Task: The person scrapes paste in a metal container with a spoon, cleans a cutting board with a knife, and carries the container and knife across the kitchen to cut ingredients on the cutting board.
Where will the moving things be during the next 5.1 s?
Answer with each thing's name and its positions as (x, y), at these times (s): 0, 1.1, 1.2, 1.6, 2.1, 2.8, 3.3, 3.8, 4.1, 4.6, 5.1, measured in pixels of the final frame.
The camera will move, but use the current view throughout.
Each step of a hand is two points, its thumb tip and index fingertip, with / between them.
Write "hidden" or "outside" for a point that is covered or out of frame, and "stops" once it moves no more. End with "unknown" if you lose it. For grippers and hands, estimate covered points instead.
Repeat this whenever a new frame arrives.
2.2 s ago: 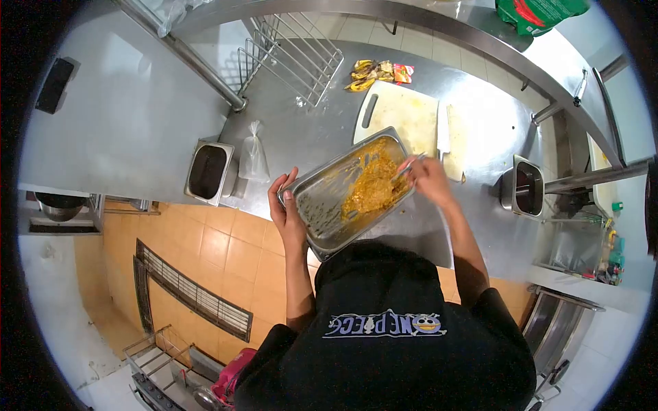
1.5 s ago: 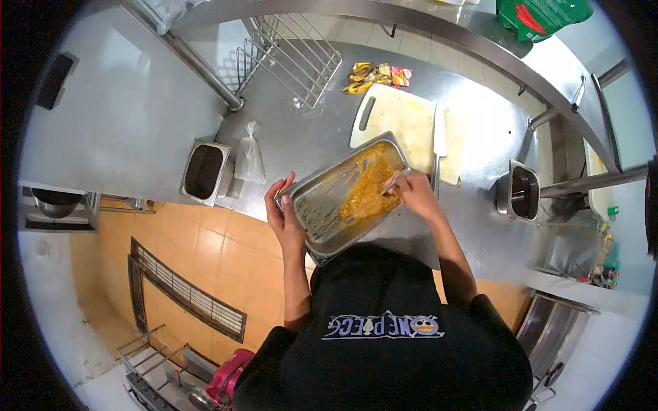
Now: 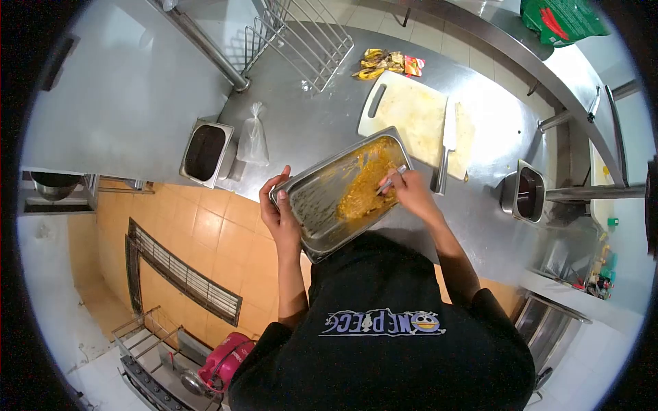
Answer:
metal spoon: (388, 182) (403, 178) (392, 184) (392, 179) (402, 165) (378, 187) (404, 163) (395, 170) (405, 161) (384, 175) (384, 175)
left hand: (282, 187)/(282, 177) (288, 196)/(288, 187) (284, 193)/(283, 185) (284, 189)/(284, 182) (282, 196)/(283, 190) (277, 196)/(277, 190) (277, 199)/(276, 193) (277, 197)/(274, 190) (275, 197)/(272, 192) (280, 187)/(278, 182) (271, 184)/(269, 178)
right hand: (397, 170)/(387, 181) (413, 163)/(404, 168) (402, 171)/(393, 181) (406, 166)/(399, 175) (411, 156)/(401, 167) (387, 171)/(380, 184) (420, 153)/(408, 161) (413, 153)/(404, 162) (421, 148)/(408, 157) (402, 161)/(393, 169) (394, 168)/(393, 176)

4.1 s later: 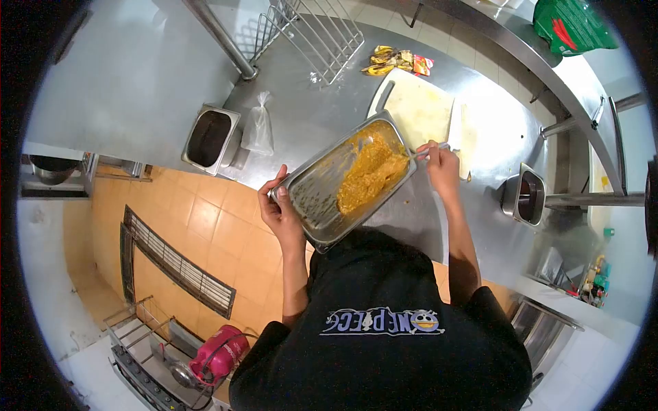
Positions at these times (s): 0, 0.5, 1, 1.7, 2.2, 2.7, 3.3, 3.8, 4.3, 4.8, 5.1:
long metal pan with orange paste: (347, 179) (350, 173) (345, 172) (319, 167) (325, 155) (335, 176) (358, 181) (358, 183) (360, 182) (367, 178) (368, 174)
metal spoon: (417, 154) (396, 167) (396, 167) (383, 121) (383, 121) (394, 153) (441, 179) (438, 180) (442, 175) (435, 176) (438, 170)
left hand: (282, 185)/(279, 180) (288, 175)/(285, 170) (278, 171)/(277, 166) (254, 194)/(253, 190) (275, 187)/(266, 180) (277, 187)/(268, 175) (304, 171)/(300, 154) (303, 174)/(299, 158) (304, 174)/(300, 156) (309, 176)/(304, 158) (313, 179)/(306, 161)
right hand: (429, 145)/(415, 153) (409, 156)/(399, 164) (401, 163)/(399, 171) (419, 156)/(411, 151) (397, 137)/(398, 125) (399, 150)/(401, 147) (440, 187)/(439, 183) (450, 189)/(445, 181) (452, 188)/(449, 181) (440, 198)/(438, 191) (440, 190)/(438, 184)

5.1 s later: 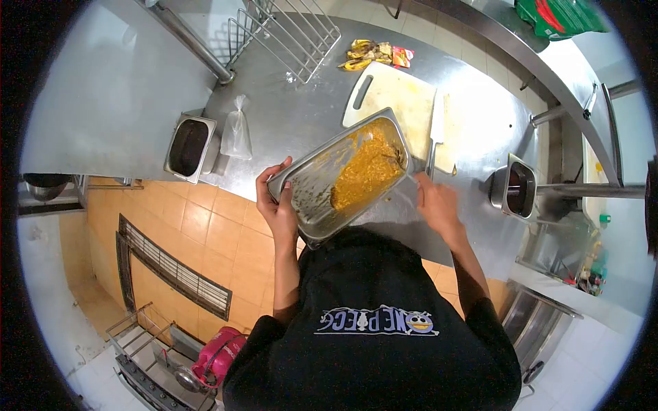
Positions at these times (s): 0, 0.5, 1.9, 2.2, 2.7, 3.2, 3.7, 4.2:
metal spoon: (408, 172) (381, 192) (402, 175) (385, 194) (381, 185) (407, 150) (380, 191) (380, 183)
right hand: (422, 187)/(420, 180) (397, 198)/(393, 194) (422, 187)/(421, 184) (399, 194)/(393, 193) (402, 202)/(396, 196) (425, 167)/(422, 162) (394, 188)/(391, 183) (398, 193)/(394, 187)

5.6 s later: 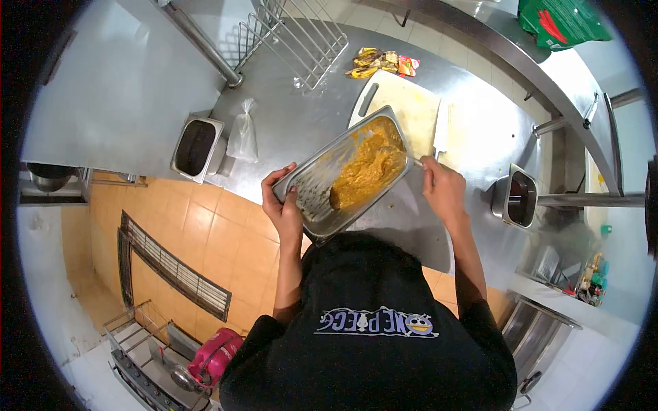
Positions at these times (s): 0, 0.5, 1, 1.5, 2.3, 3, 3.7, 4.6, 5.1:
metal spoon: (412, 159) (381, 185) (411, 156) (375, 190) (393, 165) (389, 161) (375, 184) (390, 171) (368, 181)
right hand: (429, 170)/(425, 165) (391, 187)/(387, 184) (428, 168)/(427, 163) (385, 190)/(381, 187) (407, 173)/(407, 170) (402, 171)/(401, 167) (384, 187)/(382, 186) (400, 174)/(397, 171) (383, 184)/(380, 181)

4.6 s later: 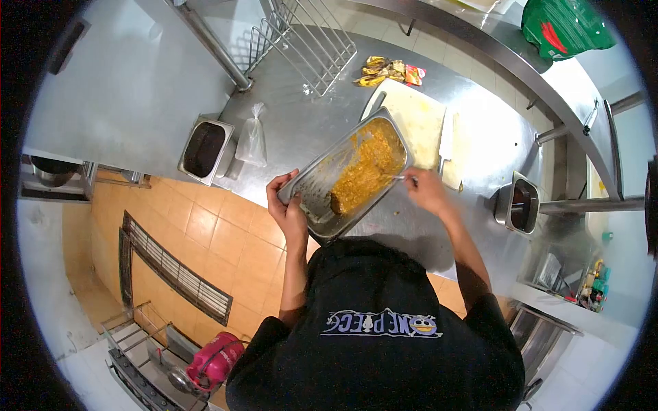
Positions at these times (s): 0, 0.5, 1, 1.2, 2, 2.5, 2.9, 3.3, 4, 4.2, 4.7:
long metal pan with orange paste: (347, 175) (346, 176) (346, 176) (346, 175) (345, 175) (334, 179) stops
metal spoon: (397, 178) (376, 186) (409, 155) (384, 186) (403, 155) (386, 180) (384, 168) (379, 168) stops
left hand: (296, 196)/(286, 177) (296, 193)/(285, 175) (297, 195)/(287, 178) (296, 196)/(286, 177) (295, 199)/(282, 180) (281, 201)/(267, 186) (278, 198)/(268, 189) (277, 203)/(263, 196) (300, 220)/(293, 216) (304, 221)/(297, 216) (305, 226)/(296, 213)
right hand: (406, 181)/(404, 177) (390, 190)/(388, 187) (420, 162)/(420, 161) (394, 185)/(393, 182) (411, 167)/(410, 160) (398, 194)/(396, 189) (400, 184)/(397, 177) (396, 183)/(391, 174) (400, 184)/(396, 176) (401, 186)/(397, 178) (396, 182)/(393, 175)

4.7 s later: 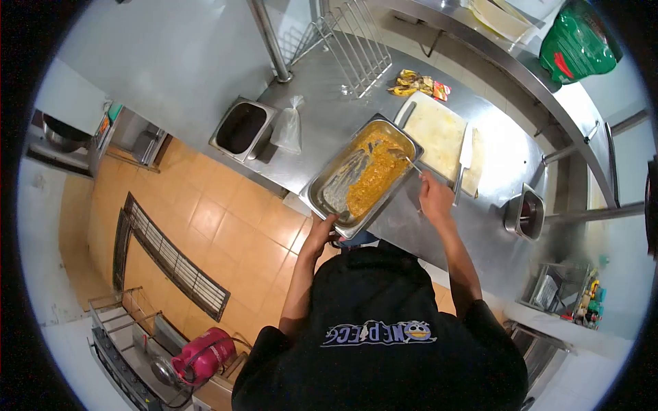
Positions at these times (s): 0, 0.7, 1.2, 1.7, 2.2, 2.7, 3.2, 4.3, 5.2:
long metal pan with orange paste: (362, 175) (349, 187) (355, 183) (358, 174) (370, 170) (369, 168) (372, 166) (372, 159) (366, 161)
metal spoon: (411, 163) (388, 183) (385, 193) (378, 184) (410, 183) (417, 175) (417, 175) (380, 188) (393, 187)
left hand: (335, 214)/(324, 203) (320, 221)/(302, 202) (324, 211)/(298, 181) (323, 201)/(302, 172) (329, 195)/(310, 159) (330, 198)/(321, 162) (335, 200)/(325, 164) (338, 193)/(324, 155) (335, 195)/(320, 158)
right hand: (424, 180)/(421, 174) (407, 195)/(404, 192) (402, 186)/(399, 184) (396, 189)/(392, 187) (422, 187)/(418, 188) (427, 179)/(426, 178) (427, 176)/(426, 176) (392, 191)/(392, 190) (400, 192)/(401, 189)

